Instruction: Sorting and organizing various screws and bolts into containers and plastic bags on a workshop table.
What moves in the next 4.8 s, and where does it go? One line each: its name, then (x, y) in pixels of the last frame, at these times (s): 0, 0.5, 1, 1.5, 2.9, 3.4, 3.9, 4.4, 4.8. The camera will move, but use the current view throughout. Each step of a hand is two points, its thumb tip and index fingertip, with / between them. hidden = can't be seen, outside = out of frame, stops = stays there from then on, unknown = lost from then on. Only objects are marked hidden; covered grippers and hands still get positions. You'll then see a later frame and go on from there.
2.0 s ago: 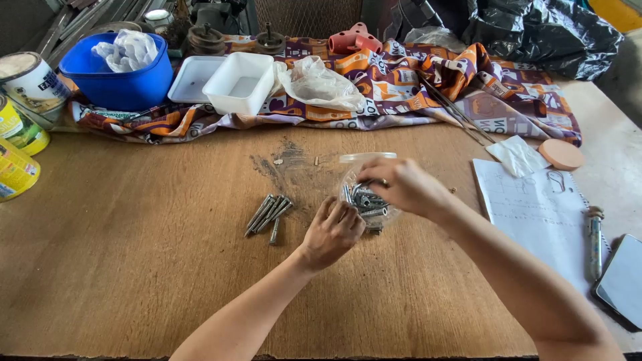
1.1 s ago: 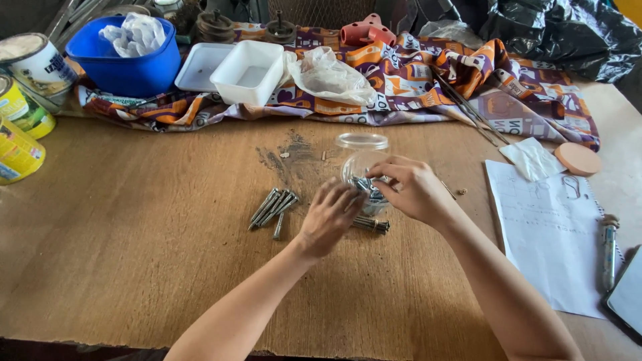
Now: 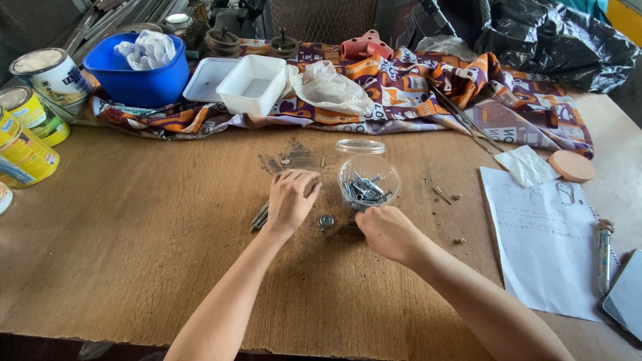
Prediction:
bundle of dark nails: (362, 199) (371, 166) (369, 174) (364, 181) (356, 177) stops
round metal washer: (326, 222) (325, 222) (328, 224) (325, 224) (370, 171) hidden hidden hidden hidden
bunch of long silver bolts: (260, 218) (260, 218) (260, 218) (260, 218) (260, 218) (260, 218) (271, 213) stops
left hand: (320, 184)/(320, 178) (327, 240)/(332, 219) (329, 234)/(328, 220) (328, 235)/(327, 219) (336, 188)/(333, 164) (280, 197)/(276, 189) (270, 211)/(267, 209) (273, 199)/(271, 191) (270, 180)/(272, 173)
right hand: (372, 235)/(371, 232) (377, 178)/(373, 160) (374, 182)/(372, 166) (371, 182)/(367, 173) (376, 177)/(371, 171) (369, 189)/(365, 182) (353, 205)/(356, 193) (368, 192)/(368, 185) (317, 207)/(313, 201)

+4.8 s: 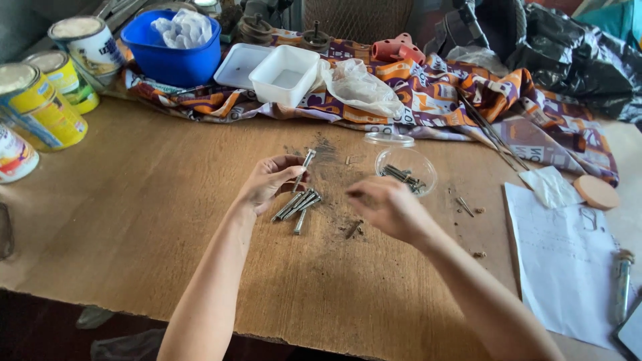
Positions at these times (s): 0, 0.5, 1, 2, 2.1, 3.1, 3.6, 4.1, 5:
bundle of dark nails: (398, 174) (398, 174) (398, 174) (398, 174) (398, 174) (398, 174) (398, 174) (400, 175) (374, 211)
bunch of long silver bolts: (297, 204) (292, 208) (305, 166) (296, 170) (296, 170) (227, 142) (275, 159) (311, 185) (334, 194)
left hand: (303, 171)/(304, 164) (304, 167)/(304, 163) (308, 169)/(308, 165) (302, 172)/(296, 189) (301, 172)/(298, 189) (228, 132)/(237, 148) (295, 150)/(284, 169) (331, 187)/(318, 200) (358, 202)/(352, 211)
right hand: (349, 203)/(344, 196) (304, 202)/(307, 193) (311, 174)/(312, 166) (318, 201)/(321, 196) (321, 197)/(321, 192) (277, 190)/(270, 180) (348, 167)/(342, 154) (409, 180)/(418, 189) (373, 194)/(369, 190)

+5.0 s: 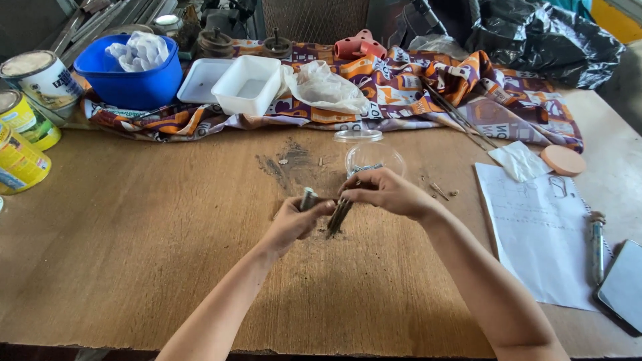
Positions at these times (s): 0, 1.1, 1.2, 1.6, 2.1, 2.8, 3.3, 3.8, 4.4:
bundle of dark nails: (339, 216) (315, 197) (316, 197) (318, 199) (323, 205) (314, 194) (322, 203) (318, 196) (323, 200)
single long nail: hidden (340, 176) (346, 172) (347, 176) (346, 188) (338, 188) (337, 194) (335, 189) (343, 195)
left hand: (331, 206)/(327, 216) (315, 191)/(332, 200) (318, 192)/(334, 203) (317, 195)/(335, 205) (319, 207)/(337, 215) (313, 189)/(323, 208) (322, 200)/(333, 213) (315, 193)/(326, 207) (323, 197)/(333, 211)
right hand: (344, 197)/(341, 193) (356, 163)/(348, 166) (371, 158)/(359, 161) (367, 158)/(358, 162) (363, 172)/(356, 178) (357, 180)/(351, 182) (350, 175)/(344, 182) (351, 173)/(343, 180) (350, 178)/(363, 199)

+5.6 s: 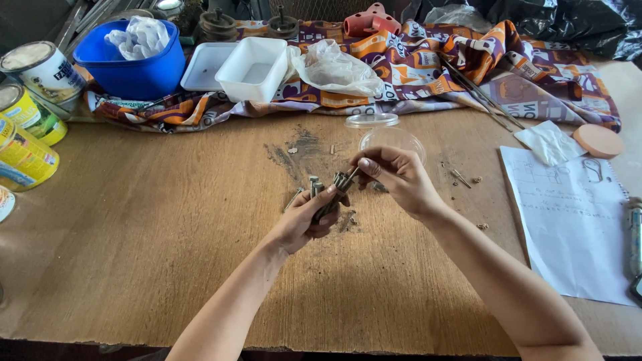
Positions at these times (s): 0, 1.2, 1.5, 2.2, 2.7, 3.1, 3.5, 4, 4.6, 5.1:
bundle of dark nails: (331, 198) (340, 196) (337, 191) (337, 194) (336, 194) (340, 201) (339, 204) (395, 150) (387, 160) (378, 160)
bunch of long silver bolts: (315, 190) (322, 196) (319, 190) (319, 194) (316, 191) (317, 192) (317, 193) (269, 171) (279, 175) (280, 174)
single long nail: (351, 176) (358, 191) (352, 183) (349, 189) (340, 182) hidden hidden hidden hidden hidden
left hand: (333, 187)/(340, 206) (344, 197)/(346, 215) (337, 191)/(345, 209) (343, 195)/(344, 215) (337, 186)/(338, 208) (339, 187)/(337, 207) (340, 192)/(337, 208) (288, 160)/(296, 174) (295, 188)/(288, 190) (301, 181)/(292, 192)
right hand: (360, 159)/(355, 161) (361, 168)/(379, 193) (361, 168)/(358, 171) (352, 173)/(358, 180) (323, 240)/(334, 157) (331, 238)/(338, 169) (330, 245)/(339, 177) (376, 169)/(394, 128) (368, 162)/(369, 152) (290, 238)/(283, 238)

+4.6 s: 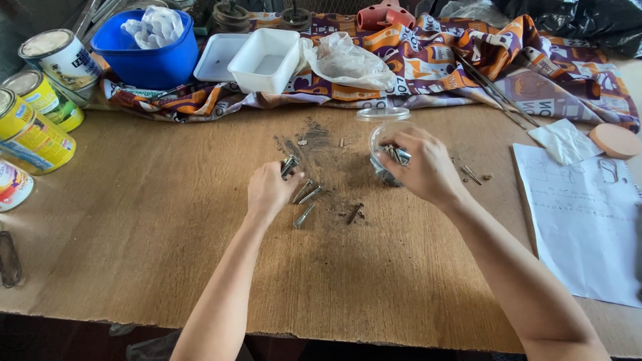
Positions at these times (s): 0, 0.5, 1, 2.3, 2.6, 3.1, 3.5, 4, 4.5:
bunch of long silver bolts: (288, 166) (289, 166) (308, 178) (295, 168) (297, 172) (290, 167) (301, 175) (307, 182) (352, 206)
left hand: (303, 180)/(297, 182) (310, 173)/(300, 184) (319, 166)/(327, 180) (310, 167)/(301, 181) (313, 161)/(303, 186) (317, 186)/(307, 167) (325, 190)/(314, 183) (328, 189)/(322, 184) (368, 224)/(374, 203)
right hand: (378, 155)/(379, 146) (298, 228)/(291, 228) (313, 170)/(311, 163) (312, 184)/(310, 179) (312, 173)/(307, 169) (315, 189)/(311, 185) (311, 180)/(307, 170) (321, 188)/(299, 168) (343, 212)/(347, 202)

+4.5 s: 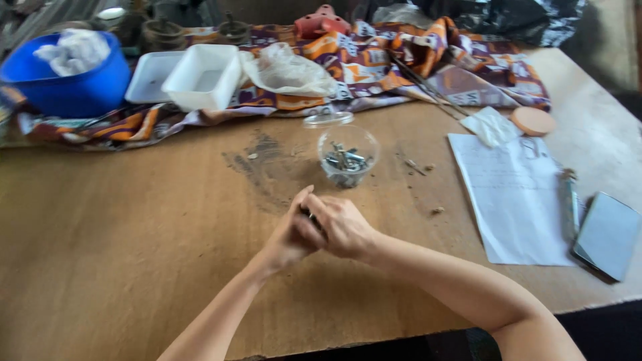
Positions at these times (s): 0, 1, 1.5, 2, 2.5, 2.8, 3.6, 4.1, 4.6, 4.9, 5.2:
bunch of long silver bolts: (308, 215) (328, 232) (320, 227) (329, 229) (329, 228) (331, 231) (324, 222) (309, 207) (334, 229) (323, 215) (270, 192)
tan rubber band: (429, 167) (429, 167) (434, 168) (338, 211) (341, 218) (342, 216) (341, 217) (335, 202) (337, 222) (333, 217) (305, 205)
left hand: (327, 229)/(330, 208) (324, 243)/(316, 246) (319, 236)/(311, 239) (329, 239)/(331, 221) (321, 242)/(326, 229) (326, 243)/(332, 230) (323, 236)/(331, 229) (323, 218)/(324, 215) (327, 243)/(325, 241) (329, 229)/(328, 239) (292, 186)/(289, 210)
right hand: (298, 222)/(302, 211) (357, 190)/(364, 188) (438, 169)/(432, 165) (342, 212)/(338, 210) (342, 220)/(332, 218) (346, 213)/(340, 217) (344, 220)/(339, 217) (367, 203)/(349, 202) (333, 244)/(334, 204) (335, 234)/(335, 213) (345, 217)/(350, 235)

